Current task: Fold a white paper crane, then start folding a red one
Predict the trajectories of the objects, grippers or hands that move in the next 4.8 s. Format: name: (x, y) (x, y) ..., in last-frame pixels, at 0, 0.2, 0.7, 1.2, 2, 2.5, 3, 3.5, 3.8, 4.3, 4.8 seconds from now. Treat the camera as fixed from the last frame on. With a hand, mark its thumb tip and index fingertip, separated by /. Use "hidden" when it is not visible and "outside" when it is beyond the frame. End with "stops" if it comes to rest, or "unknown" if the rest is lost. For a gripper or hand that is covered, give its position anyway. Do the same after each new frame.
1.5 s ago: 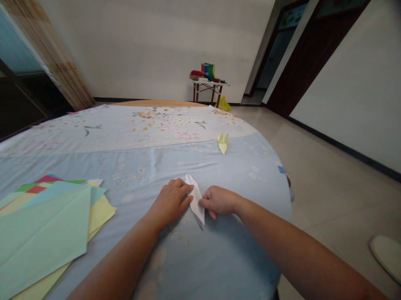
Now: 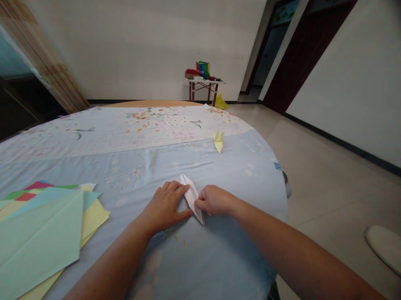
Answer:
left hand: (190, 211)/(191, 188) (189, 208)/(191, 188) (192, 204)/(191, 188) (191, 205)/(194, 187) (190, 208)/(193, 188) (191, 208)/(186, 186) (191, 209)/(193, 193) (194, 219)/(195, 196) (187, 211)/(194, 194) (186, 208)/(189, 195) (188, 205)/(190, 195)
right hand: (199, 205)/(204, 215) (199, 206)/(204, 214) (198, 205)/(205, 212) (197, 207)/(198, 194) (205, 236)/(200, 222) (204, 218)/(200, 211) (195, 192)/(188, 188) (187, 182)/(182, 176) (197, 185)/(190, 183) (199, 199)/(193, 196) (195, 193)/(195, 194)

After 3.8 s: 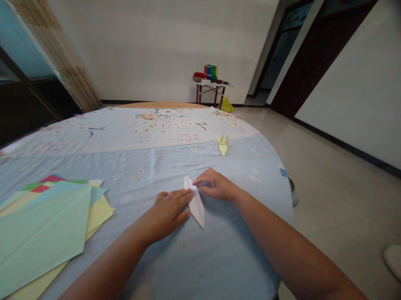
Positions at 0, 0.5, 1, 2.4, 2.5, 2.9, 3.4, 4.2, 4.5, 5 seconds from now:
left hand: (188, 213)/(196, 197) (187, 210)/(192, 198) (190, 208)/(192, 198) (189, 194)/(187, 202) (189, 194)/(186, 202) (189, 193)/(184, 203) (186, 193)/(183, 193) (189, 195)/(189, 186) (186, 193)/(188, 185) (188, 197)/(185, 201)
right hand: (199, 188)/(193, 185) (201, 202)/(196, 199) (197, 196)/(197, 196) (194, 191)/(200, 194) (194, 191)/(200, 194) (193, 192)/(199, 195) (194, 193)/(199, 195) (194, 193)/(194, 186) stops

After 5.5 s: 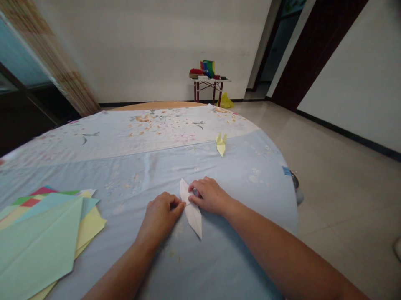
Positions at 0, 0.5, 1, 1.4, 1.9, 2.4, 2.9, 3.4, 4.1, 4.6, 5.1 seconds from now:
white folded origami paper: (191, 208) (193, 210) (193, 210) (192, 209) (193, 208) (192, 208) (193, 209) (182, 213) stops
left hand: (184, 203)/(181, 209) (192, 216)/(190, 196) (198, 226)/(191, 199) (195, 223)/(191, 196) (194, 222)/(196, 197) (194, 219)/(195, 196) (187, 206)/(191, 206) (183, 193)/(183, 199) (179, 196)/(173, 191) (175, 211)/(183, 212) (175, 214)/(181, 212)
right hand: (190, 199)/(190, 192) (190, 197)/(190, 192) (190, 198)/(192, 194) (198, 181)/(197, 179) (183, 183)/(190, 178) (192, 182)/(197, 187) (192, 192)/(196, 192) (188, 189)/(179, 186) (187, 208)/(182, 206) (191, 210)/(187, 209) (190, 210)/(189, 209)

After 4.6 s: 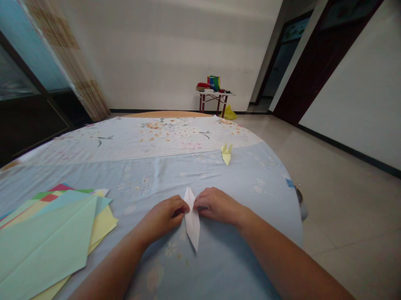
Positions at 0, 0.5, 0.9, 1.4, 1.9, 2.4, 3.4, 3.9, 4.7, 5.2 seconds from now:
white folded origami paper: (192, 218) (192, 218) (191, 204) (190, 202) stops
left hand: (183, 214)/(191, 216) (183, 217)/(189, 216) (186, 218)/(187, 217) (188, 207)/(184, 214) (188, 206)/(183, 214) (187, 208)/(182, 213) (186, 211)/(188, 199) (190, 216)/(195, 210) (199, 226)/(196, 209) (203, 233)/(197, 211)
right hand: (199, 215)/(194, 214) (197, 215)/(196, 213) (198, 213)/(198, 212) (196, 208)/(199, 209) (196, 209)/(199, 209) (195, 208)/(199, 208) (195, 208)/(192, 197) (194, 207)/(190, 200) (194, 196)/(189, 189) (192, 196)/(185, 190)

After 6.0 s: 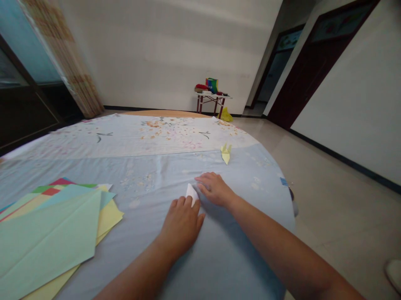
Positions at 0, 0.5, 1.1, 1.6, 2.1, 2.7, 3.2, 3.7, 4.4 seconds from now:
white folded origami paper: (192, 195) (192, 197) (191, 190) (193, 184) (191, 183) (190, 184) (190, 183) (190, 183) (196, 185)
left hand: (202, 214)/(200, 204) (188, 198)/(185, 201) (193, 192)/(188, 187) (197, 192)/(196, 189) (196, 192)/(195, 188) (199, 193)/(195, 187) (197, 191)/(195, 186) (195, 191)/(193, 187) (200, 196)/(196, 190)
right hand: (199, 187)/(195, 183) (196, 195)/(199, 197) (196, 193)/(198, 191) (200, 185)/(201, 184) (199, 186)/(199, 185) (199, 188)/(201, 188) (197, 195)/(200, 187) (199, 190)/(200, 185) (198, 190)/(201, 191)

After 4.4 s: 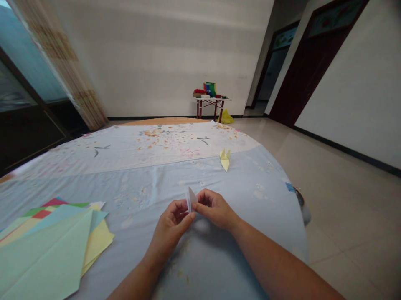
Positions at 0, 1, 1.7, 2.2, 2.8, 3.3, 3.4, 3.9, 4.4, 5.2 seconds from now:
white folded origami paper: (191, 200) (189, 204) (193, 213) (196, 216) (198, 216) (198, 216) (197, 217) (197, 220) (198, 219) (200, 217)
left hand: (195, 213)/(192, 205) (187, 208)/(183, 197) (194, 210)/(194, 210) (197, 212)/(198, 212) (193, 210)/(192, 206) (194, 212)/(191, 211) (194, 212)/(191, 211) (195, 214)/(190, 205) (193, 211)/(190, 206) (200, 218)/(198, 215)

